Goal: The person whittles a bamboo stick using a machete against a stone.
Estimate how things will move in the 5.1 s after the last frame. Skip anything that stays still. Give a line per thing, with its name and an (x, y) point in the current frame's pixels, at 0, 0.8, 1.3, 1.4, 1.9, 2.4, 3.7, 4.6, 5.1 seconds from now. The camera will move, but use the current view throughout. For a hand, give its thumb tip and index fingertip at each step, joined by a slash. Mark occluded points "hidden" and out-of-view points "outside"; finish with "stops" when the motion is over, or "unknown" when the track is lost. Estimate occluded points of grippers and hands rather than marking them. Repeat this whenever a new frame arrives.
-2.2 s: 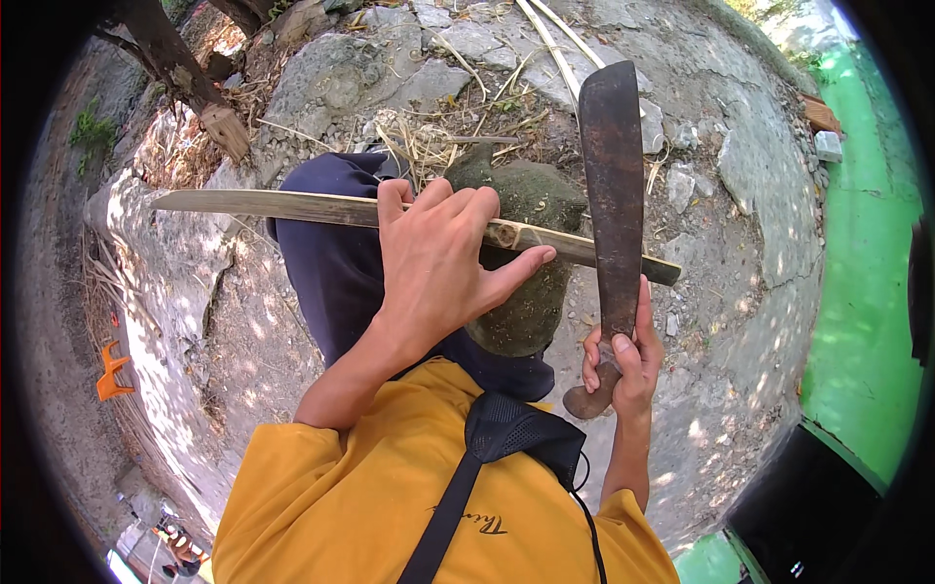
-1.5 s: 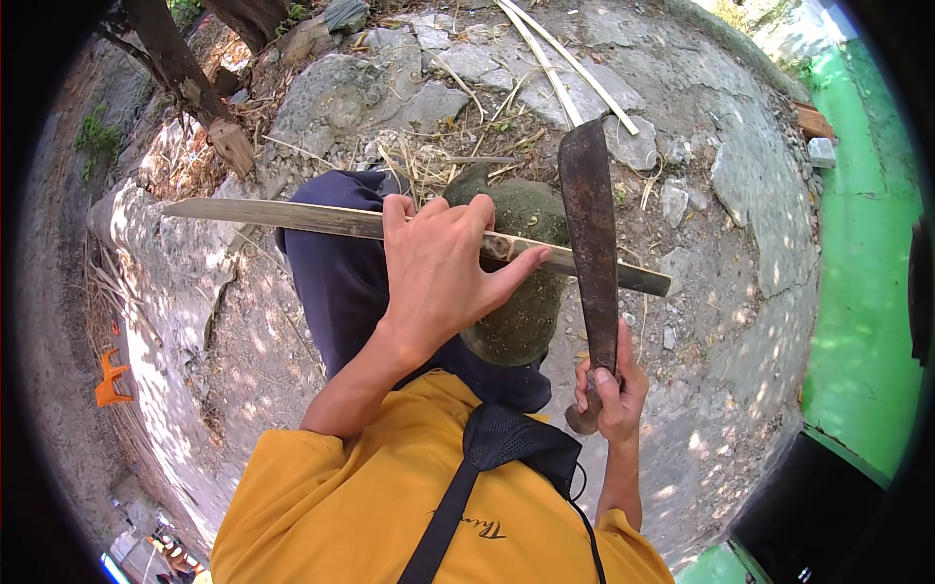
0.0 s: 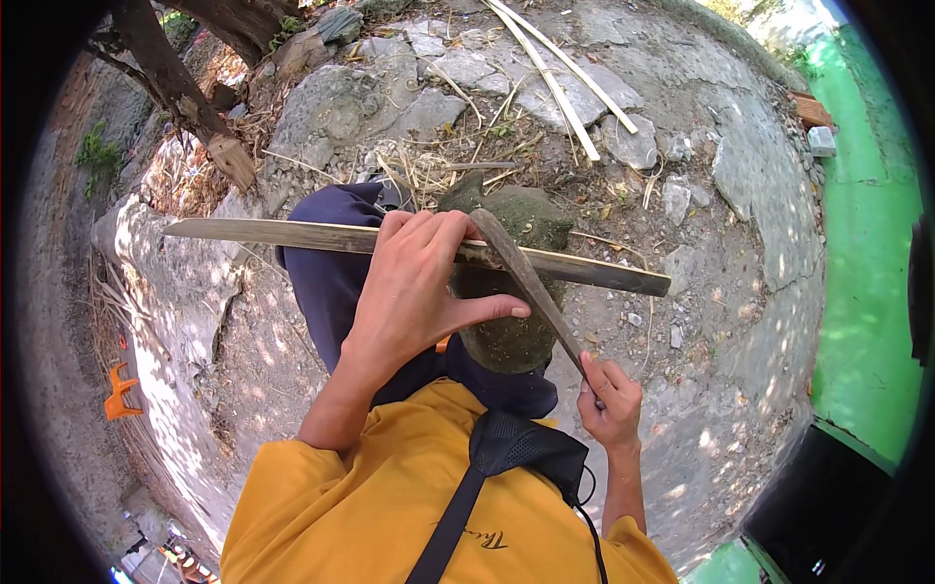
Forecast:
rusty machete: (542, 302) (537, 298) (536, 294) (536, 293) (532, 291) (532, 290) (534, 286) (590, 278) (577, 292)
left hand: (512, 307)/(475, 229) (521, 302)/(481, 231) (520, 296)/(485, 227) (518, 297)/(484, 228) (514, 295)/(482, 231) (510, 294)/(478, 233) (514, 287)/(474, 231) (529, 239)/(477, 243) (510, 242)/(475, 240)
right hand: (588, 379)/(580, 346) (576, 382)/(568, 344) (573, 379)/(565, 342) (573, 378)/(565, 341) (571, 376)/(564, 339) (571, 373)/(563, 336) (576, 372)/(568, 335) (593, 366)/(603, 328) (589, 378)/(596, 329)

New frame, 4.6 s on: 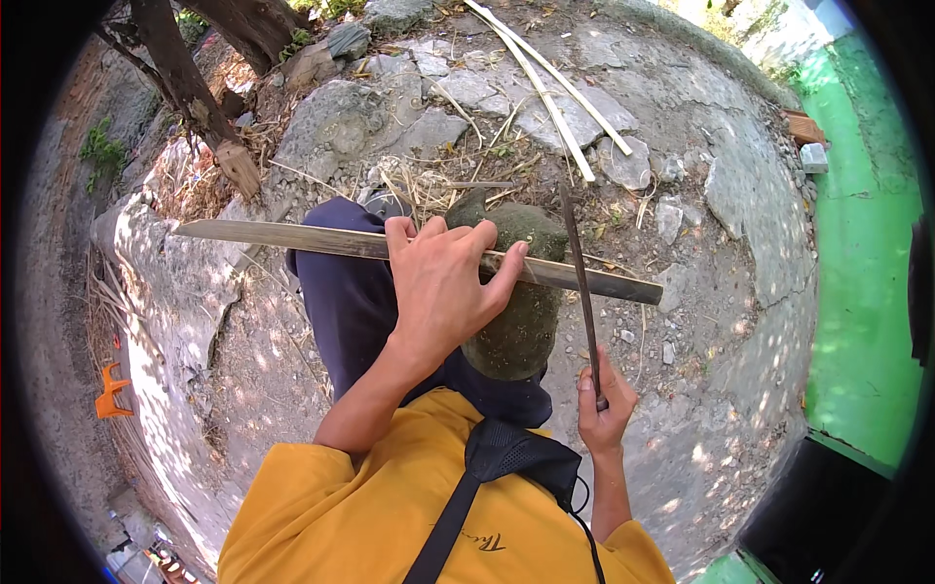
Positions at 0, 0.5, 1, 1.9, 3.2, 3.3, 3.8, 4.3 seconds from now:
flat bamboo stick: (431, 253) (431, 252) (432, 255) (431, 254) (425, 253) (427, 252) (416, 248) (405, 231)
rusty machete: (584, 292) (572, 305) (560, 306) (558, 297) (601, 259) (620, 262) (576, 254) (575, 255)
left hand: (528, 252)/(480, 255) (511, 255)/(478, 253) (518, 280)/(478, 253) (545, 313)/(475, 259) (553, 292)/(481, 261) (546, 274)/(481, 258) (529, 266)/(480, 250) (485, 260)/(440, 233)
right hand: (586, 376)/(596, 339) (583, 388)/(589, 341) (580, 387)/(585, 340) (583, 376)/(580, 327) (596, 336)/(608, 282) (605, 336)/(624, 286) (575, 356)/(612, 292) (578, 365)/(617, 303)

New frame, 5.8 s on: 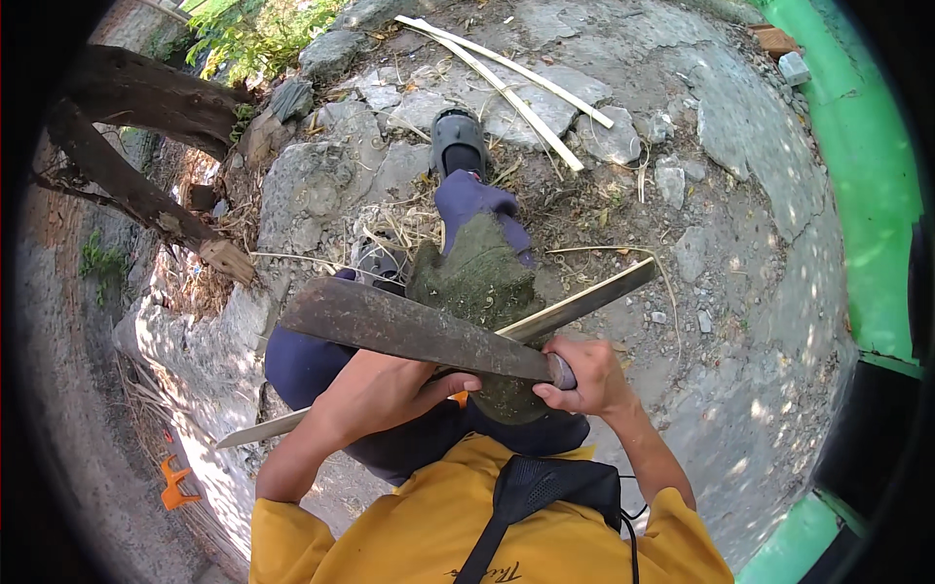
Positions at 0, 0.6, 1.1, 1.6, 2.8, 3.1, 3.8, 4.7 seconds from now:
rusty machete: (431, 336) (416, 364) (415, 371) (413, 364) (400, 349) (401, 343) (408, 381) (411, 360)
left hand: (465, 380)/(464, 349) (437, 381)/(440, 347) (433, 382)/(431, 352) (432, 379)/(437, 345) (436, 374)/(433, 343) (442, 374)/(438, 343) (435, 375)/(439, 347) (423, 369)/(436, 347)
right hand: (531, 387)/(549, 349) (528, 398)/(543, 357) (530, 395)/(541, 357) (515, 392)/(543, 350) (499, 382)/(534, 339) (498, 373)/(537, 339) (508, 380)/(534, 337) (510, 385)/(537, 342)

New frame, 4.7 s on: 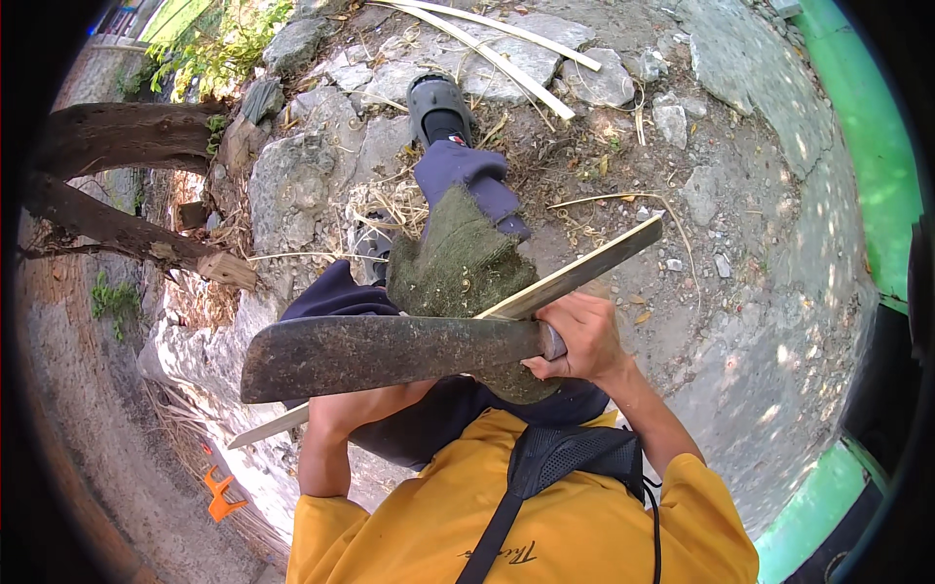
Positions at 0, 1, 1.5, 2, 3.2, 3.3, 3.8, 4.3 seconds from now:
rusty machete: (409, 349) (408, 352) (443, 260) (428, 274) (430, 280) (430, 279) (433, 268) (421, 323)
left hand: (423, 356)/(432, 333) (432, 347)/(429, 328) (468, 352)/(437, 351) (464, 358)/(443, 348) (469, 353)/(429, 354) (466, 355)/(434, 352) (467, 357)/(442, 352) (464, 364)/(457, 342)
right hand: (516, 363)/(540, 313) (514, 357)/(542, 308) (566, 339)/(556, 343) (563, 323)/(561, 347) (563, 328)/(567, 350) (563, 327)/(567, 350) (564, 333)/(559, 355) (544, 363)/(558, 333)

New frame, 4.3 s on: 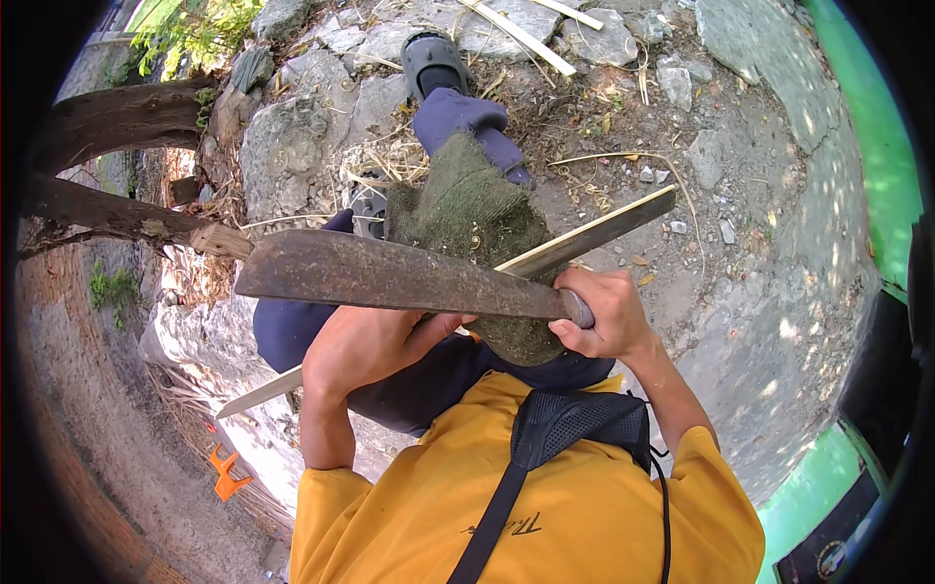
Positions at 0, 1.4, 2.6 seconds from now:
left hand: (462, 321)/(454, 297) (447, 315)/(440, 286) (447, 312)/(443, 281)
right hand: (548, 320)/(561, 288) (538, 323)/(562, 287) (522, 309)/(555, 270)

